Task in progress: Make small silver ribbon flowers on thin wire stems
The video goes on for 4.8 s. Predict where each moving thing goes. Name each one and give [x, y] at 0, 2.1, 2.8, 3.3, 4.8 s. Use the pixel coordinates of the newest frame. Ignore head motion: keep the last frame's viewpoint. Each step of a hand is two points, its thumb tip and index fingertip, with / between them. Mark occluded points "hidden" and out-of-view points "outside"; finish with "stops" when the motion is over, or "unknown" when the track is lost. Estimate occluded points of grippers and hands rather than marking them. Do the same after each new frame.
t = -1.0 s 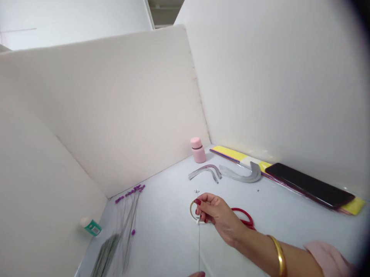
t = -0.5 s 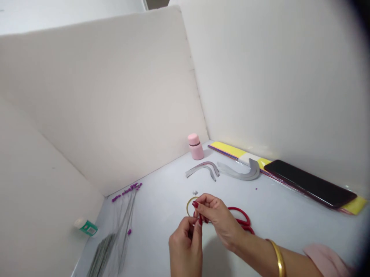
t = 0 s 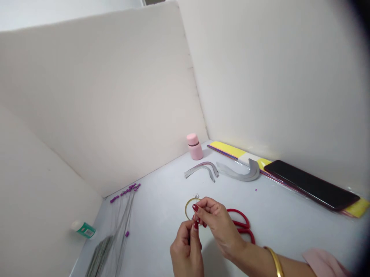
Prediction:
thin wire stem with small ribbon flower: [196, 219] [149, 238] [115, 222] [115, 225] hidden
small purple ribbon bud: [127, 234] [127, 234] [127, 234] [127, 234] [181, 254]
left hand: [196, 222]/[201, 229] [146, 262]/[152, 270] [118, 233]/[115, 231] [120, 234]/[116, 232] [177, 258]/[185, 259]
right hand: [193, 203]/[198, 212] [186, 222]/[187, 225] [186, 241]/[187, 245] [186, 243]/[187, 247] [207, 230]/[201, 227]

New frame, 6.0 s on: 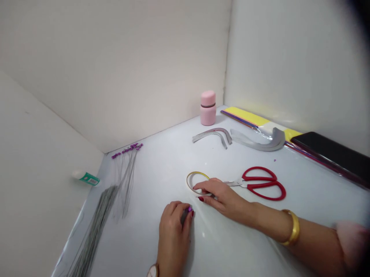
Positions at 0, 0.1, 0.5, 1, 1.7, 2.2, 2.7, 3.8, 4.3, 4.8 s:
small purple ribbon bud: [190, 209] [189, 209] [194, 215] stops
thin white tape roll: [199, 183] [199, 184] [200, 185] [200, 185] [202, 190] [204, 191] stops
left hand: [188, 213]/[192, 210] [188, 213]/[192, 209] [195, 212]/[196, 213] [195, 213]/[193, 212] [196, 218]/[194, 211] stops
right hand: [202, 196]/[195, 191] [202, 196]/[196, 194] [203, 196]/[199, 199] [203, 196]/[199, 199] [200, 204]/[202, 206] [202, 207]/[206, 207] [203, 210]/[207, 208] [203, 208]/[207, 209] stops

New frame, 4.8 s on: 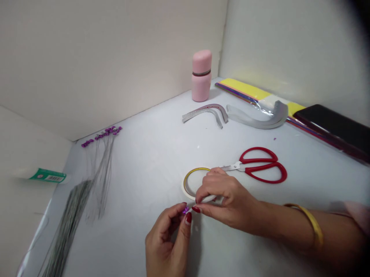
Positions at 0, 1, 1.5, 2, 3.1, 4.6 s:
small purple ribbon bud: [186, 210] [185, 211] [181, 207] [176, 202] [170, 203] [166, 203]
thin white tape roll: [198, 183] [196, 181] [189, 176] stops
red-handled scissors: [252, 165] [252, 165] [247, 164] [246, 198] [234, 231] [238, 222]
left hand: [190, 216]/[187, 209] [189, 213]/[186, 210] [184, 210]/[184, 207] [177, 208]/[175, 203] [171, 203]/[168, 201] [167, 205]/[164, 202]
right hand: [196, 203]/[200, 206] [197, 200]/[197, 203] [245, 166]/[233, 157] [247, 207]/[228, 179] [238, 239]/[228, 239] [238, 216]/[221, 215]

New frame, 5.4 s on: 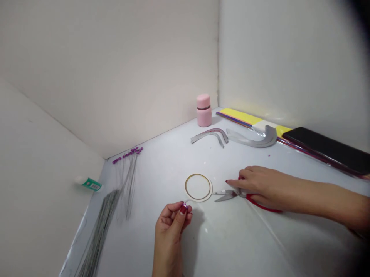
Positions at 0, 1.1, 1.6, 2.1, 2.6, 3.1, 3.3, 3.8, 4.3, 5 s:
small purple ribbon bud: [184, 205] [198, 213] [198, 216] [197, 214] [196, 214] [195, 212] stops
red-handled scissors: [250, 197] [246, 189] stops
left hand: [186, 206]/[182, 205] [200, 212]/[198, 213] [197, 211]/[197, 213] [196, 211]/[195, 212] [196, 210]/[196, 211] [194, 208]/[195, 210] [196, 210]/[197, 211] [198, 212]/[198, 211] [197, 211]/[197, 209] [195, 210]/[195, 209]
right hand: [248, 190]/[229, 186] [198, 209]/[198, 216] [198, 211]/[197, 215] [198, 213]/[196, 213] [198, 212]/[198, 217] [198, 213]/[194, 222] [197, 213]/[195, 219] [197, 213]/[195, 220] [196, 212]/[195, 219] [197, 211]/[192, 214]

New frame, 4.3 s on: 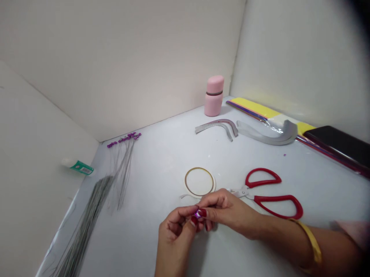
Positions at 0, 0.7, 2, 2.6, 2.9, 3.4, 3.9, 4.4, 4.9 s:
right hand: [199, 214]/[195, 221] [200, 213]/[192, 214] [200, 211]/[198, 222] [199, 209]/[193, 219] [198, 208]/[194, 212] [199, 211]/[196, 216] [199, 212]/[196, 217] [201, 211]/[197, 214] [203, 209]/[201, 215]

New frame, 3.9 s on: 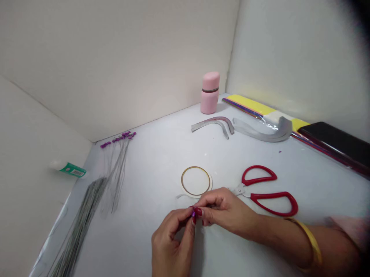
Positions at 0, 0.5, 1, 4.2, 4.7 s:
right hand: [196, 213]/[193, 218] [197, 211]/[193, 215] [200, 210]/[198, 216] outside outside

